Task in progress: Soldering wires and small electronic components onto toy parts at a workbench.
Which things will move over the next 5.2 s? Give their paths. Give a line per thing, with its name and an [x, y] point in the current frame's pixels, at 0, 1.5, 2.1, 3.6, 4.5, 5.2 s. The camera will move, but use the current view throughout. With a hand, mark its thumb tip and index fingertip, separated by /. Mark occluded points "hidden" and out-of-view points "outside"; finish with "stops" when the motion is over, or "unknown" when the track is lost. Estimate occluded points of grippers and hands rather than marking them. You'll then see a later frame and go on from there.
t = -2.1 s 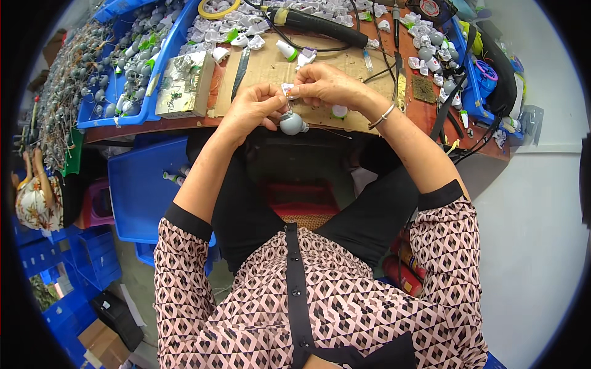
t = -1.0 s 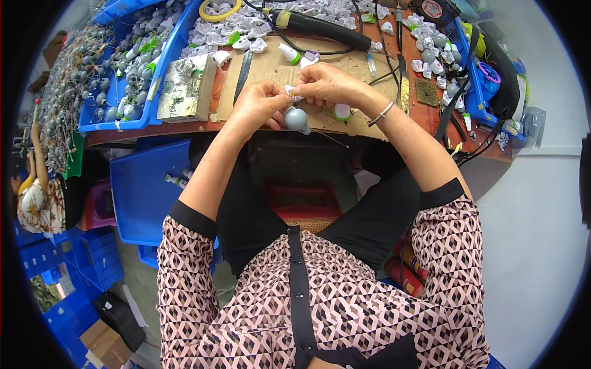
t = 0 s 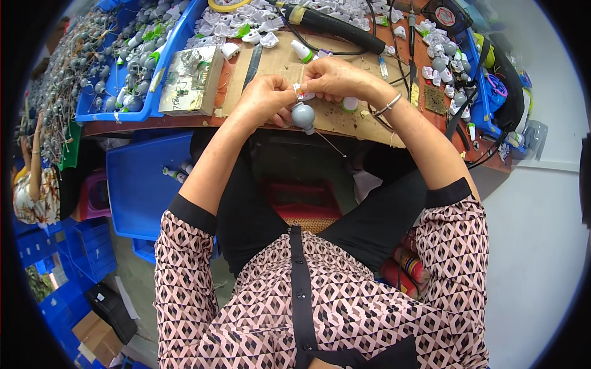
toy limb assembly with grey ball joints and wire: [302, 108] [301, 101] [297, 95] [296, 93] [300, 87] [300, 86]
left hand: [296, 96]/[292, 98] [298, 82]/[299, 80] [297, 72]/[307, 79] [293, 78]/[302, 76] [298, 75]/[305, 73] [299, 77]/[306, 75]
right hand: [299, 88]/[310, 92] [303, 82]/[307, 78] [298, 84]/[304, 71] [317, 98]/[314, 88] [323, 93]/[321, 81] [326, 83]/[324, 78]

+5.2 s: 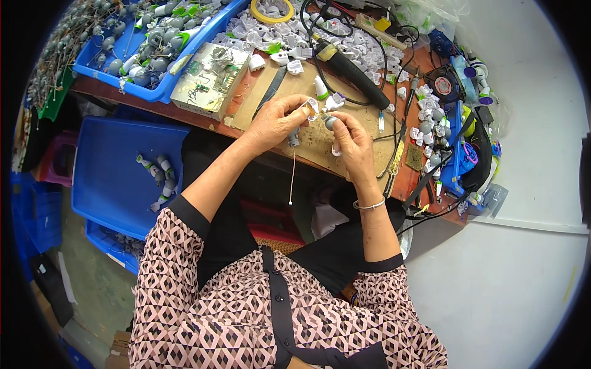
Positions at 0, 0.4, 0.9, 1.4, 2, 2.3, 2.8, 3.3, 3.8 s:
toy limb assembly with grey ball joints and wire: [307, 118] [309, 118] [312, 119] [309, 122] [303, 123] [301, 126] [278, 126] [283, 119] [282, 118]
left hand: [310, 111]/[314, 109] [311, 111]/[314, 110] [312, 115]/[317, 114] [310, 116]/[315, 116] [304, 115]/[309, 117] [302, 115]/[306, 115] [303, 94]/[308, 95] [293, 84]/[306, 85] [291, 85]/[301, 93]
right hand: [331, 123]/[329, 117] [327, 124]/[326, 117] [327, 120]/[331, 112] [319, 114]/[322, 115] [315, 115]/[321, 121] [313, 116]/[318, 123] [288, 111]/[291, 95] [300, 105]/[307, 99] [295, 109]/[301, 103]

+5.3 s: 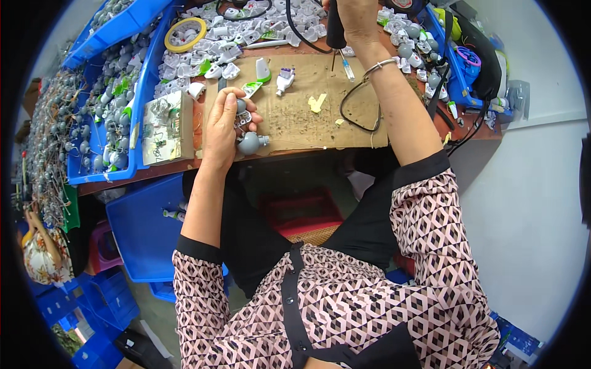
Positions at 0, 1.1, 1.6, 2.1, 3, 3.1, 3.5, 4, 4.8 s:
toy limb assembly with grey ball joints and wire: [245, 126] [252, 121] stops
black corded electric screwdriver: [336, 23] [267, 39] [264, 32] [270, 32] [270, 40] [264, 45] [253, 50] [321, 28] [315, 47]
left hand: [231, 94]/[245, 94] [233, 88]/[249, 89] [239, 88]/[255, 89] stops
right hand: outside outside outside [265, 22]/outside [262, 43]/outside [250, 58]/outside [224, 86]/[236, 31] [406, 36]/outside [306, 49]/[311, 28]

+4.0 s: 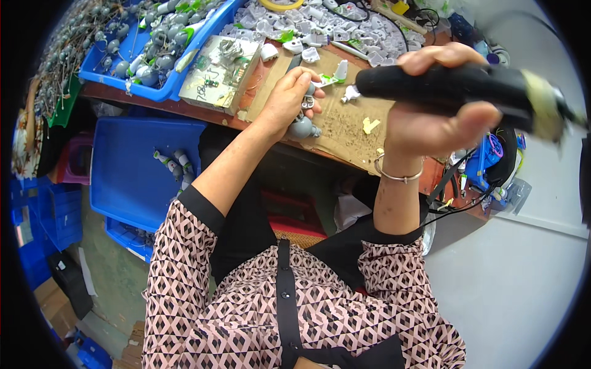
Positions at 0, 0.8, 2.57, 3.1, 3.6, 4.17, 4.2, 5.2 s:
black corded electric screwdriver: [452, 90] [385, 75] [388, 92] stops
right hand: [510, 145]/[452, 55] [378, 73]/[390, 57] [317, 107]/[322, 102] [315, 105]/[320, 104] [315, 104]/[320, 101] [305, 110]/[311, 111] stops

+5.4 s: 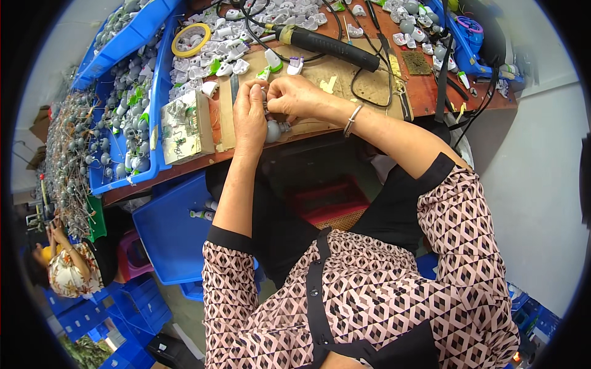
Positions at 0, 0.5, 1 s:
right hand: [267, 108]/[274, 108] [272, 106]/[272, 100] [286, 87]/[285, 78]

